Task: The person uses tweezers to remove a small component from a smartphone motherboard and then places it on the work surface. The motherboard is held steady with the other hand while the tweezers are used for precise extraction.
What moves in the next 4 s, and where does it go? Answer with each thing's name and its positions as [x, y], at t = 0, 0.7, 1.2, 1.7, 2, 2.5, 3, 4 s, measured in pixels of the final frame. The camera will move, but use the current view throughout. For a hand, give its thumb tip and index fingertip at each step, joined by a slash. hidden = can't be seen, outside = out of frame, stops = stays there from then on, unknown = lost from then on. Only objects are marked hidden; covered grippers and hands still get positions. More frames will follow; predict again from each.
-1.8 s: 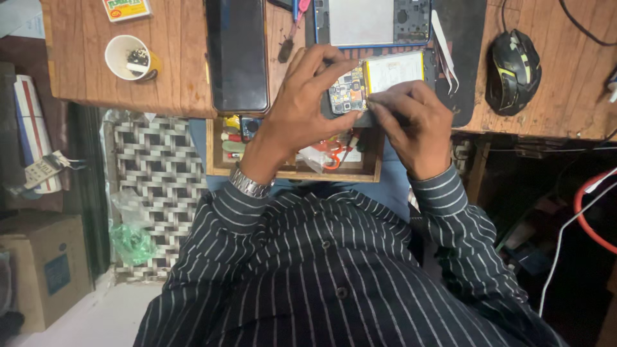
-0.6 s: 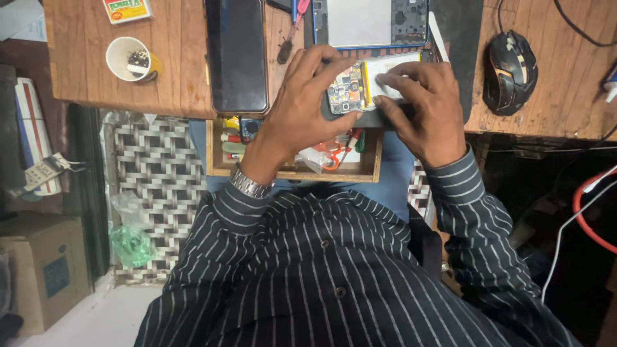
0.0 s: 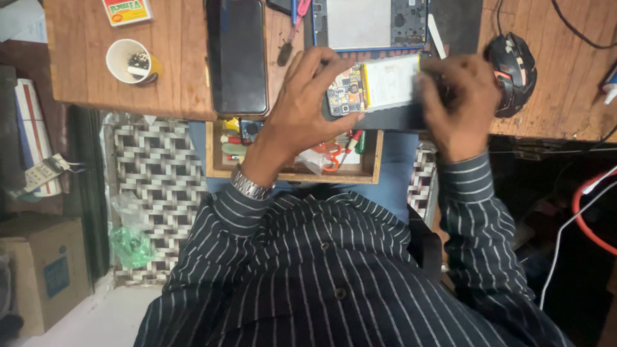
silver curved tweezers: [438, 42] [457, 46] [479, 40] [424, 73] [401, 98] [384, 112] [409, 79] [411, 77]
right hand: [423, 79]/[427, 70] [468, 76]/[473, 66] [453, 70]/[459, 46] [398, 79]/[418, 65] [383, 94]/[390, 84] [371, 102]/[374, 86] [386, 80]/[396, 72] [389, 75]/[397, 67]

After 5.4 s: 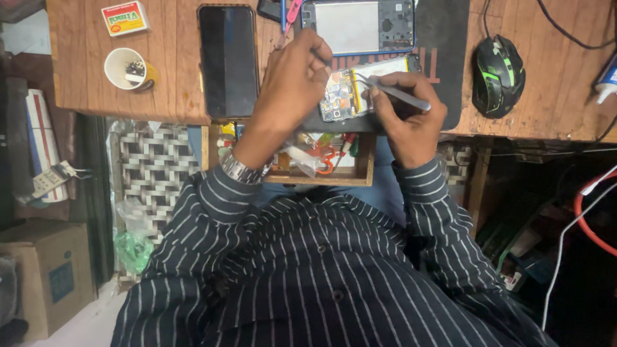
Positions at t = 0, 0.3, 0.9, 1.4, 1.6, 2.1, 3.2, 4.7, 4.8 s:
silver curved tweezers: [395, 93] [396, 107] [390, 114] [397, 100] [397, 99] [398, 98] [392, 79] [378, 84] [371, 77]
smartphone motherboard: [337, 96] [336, 99] [336, 100] [336, 102] [335, 102] [335, 104] [318, 95] [322, 63] [325, 64]
phone chassis with white battery: [370, 87] [368, 88] [369, 88] [368, 88] [368, 88] [368, 88] [365, 93] [357, 96] [354, 100]
left hand: [320, 70]/[323, 54] [321, 74]/[330, 66] [322, 71]/[328, 67] [332, 75]/[324, 69] [332, 75]/[324, 63] [335, 86]/[327, 67] [315, 81]/[314, 53] [324, 64]/[324, 41] [328, 63]/[329, 40]
right hand: [375, 91]/[384, 82] [378, 102]/[387, 95] [375, 109]/[382, 101] [376, 100]/[386, 95] [376, 100]/[387, 94] [379, 99]/[388, 90] [370, 127]/[377, 51] [367, 86]/[368, 65] [367, 80]/[361, 60]

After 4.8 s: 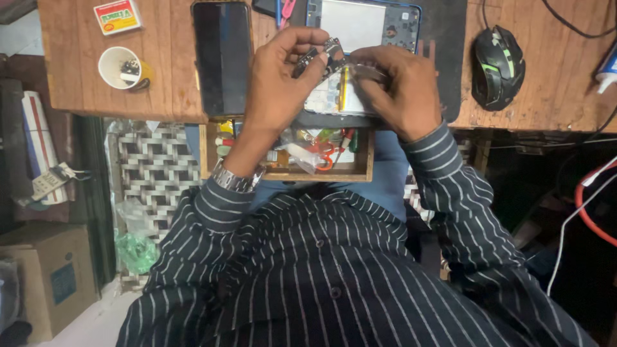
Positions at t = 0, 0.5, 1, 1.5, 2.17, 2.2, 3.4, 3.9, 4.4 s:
silver curved tweezers: [369, 71] [367, 68] [370, 70] [380, 65] [377, 66] [376, 66] [363, 70] [368, 68] [375, 67]
right hand: [365, 75]/[359, 54] [357, 75]/[359, 62] [363, 75]/[366, 61] [365, 63]/[362, 60] [356, 70]/[357, 58] [355, 69]/[356, 59] [353, 73]/[350, 61] [353, 67]/[351, 59] [355, 65]/[353, 59]

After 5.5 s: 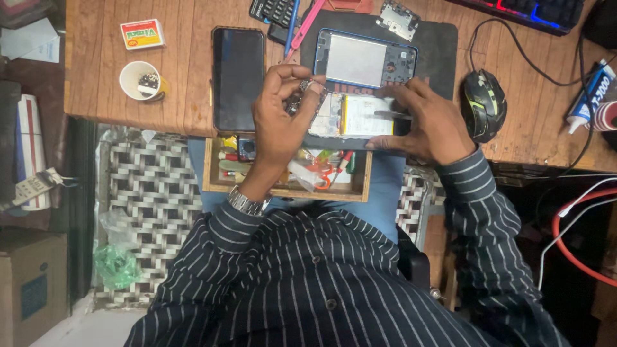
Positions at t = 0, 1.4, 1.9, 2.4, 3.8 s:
silver curved tweezers: [393, 115] [416, 48] [409, 48] [387, 100] [380, 103]
smartphone motherboard: [305, 97] [315, 100] [324, 105] [339, 124] [346, 126]
phone chassis with white battery: [359, 116] [378, 62] [371, 60] stops
left hand: [316, 88]/[306, 73] [313, 86]/[300, 64] [318, 96]/[314, 73] [336, 112]/[335, 98] [345, 149]/[346, 113]
right hand: [369, 152]/[384, 95] [394, 96]/[416, 40] [387, 93]/[399, 34] [382, 104]/[375, 88] [387, 111]/[401, 111]

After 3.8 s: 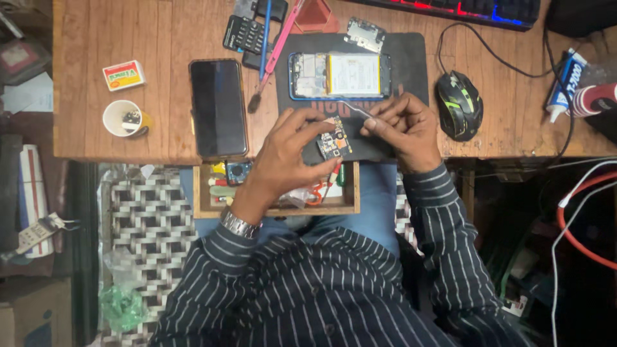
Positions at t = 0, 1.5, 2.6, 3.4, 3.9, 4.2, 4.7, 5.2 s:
silver curved tweezers: [364, 115] [397, 122] stops
smartphone motherboard: [333, 140] [336, 131] [334, 129] [345, 138] [339, 136] [339, 135] [339, 133] [340, 130]
left hand: [335, 163]/[331, 127] [338, 153]/[331, 121] [331, 155]/[333, 101] [330, 152]/[345, 117] [341, 152]/[339, 119] [333, 152]/[337, 121] [334, 152]/[337, 118] [336, 147]/[337, 117]
right hand: [373, 122]/[386, 120] [387, 125]/[395, 114] stops

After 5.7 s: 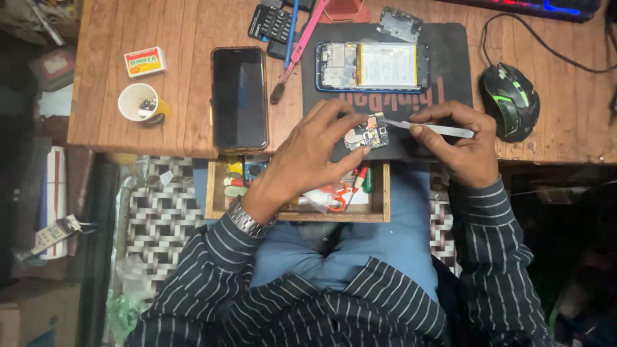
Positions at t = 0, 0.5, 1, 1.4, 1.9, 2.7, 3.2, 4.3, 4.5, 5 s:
left hand: [364, 152]/[362, 118] [366, 149]/[365, 117] [364, 152]/[363, 119] [362, 158]/[362, 121] [363, 162]/[366, 99] [362, 165]/[364, 99] [363, 165]/[365, 96] [359, 160]/[360, 132] stops
right hand: [416, 130]/[417, 119] [419, 125]/[421, 115] [418, 131]/[418, 122] [417, 137]/[418, 128] [428, 134]/[427, 121] [424, 135]/[424, 124] [429, 128]/[429, 123] [425, 126]/[426, 122] stops

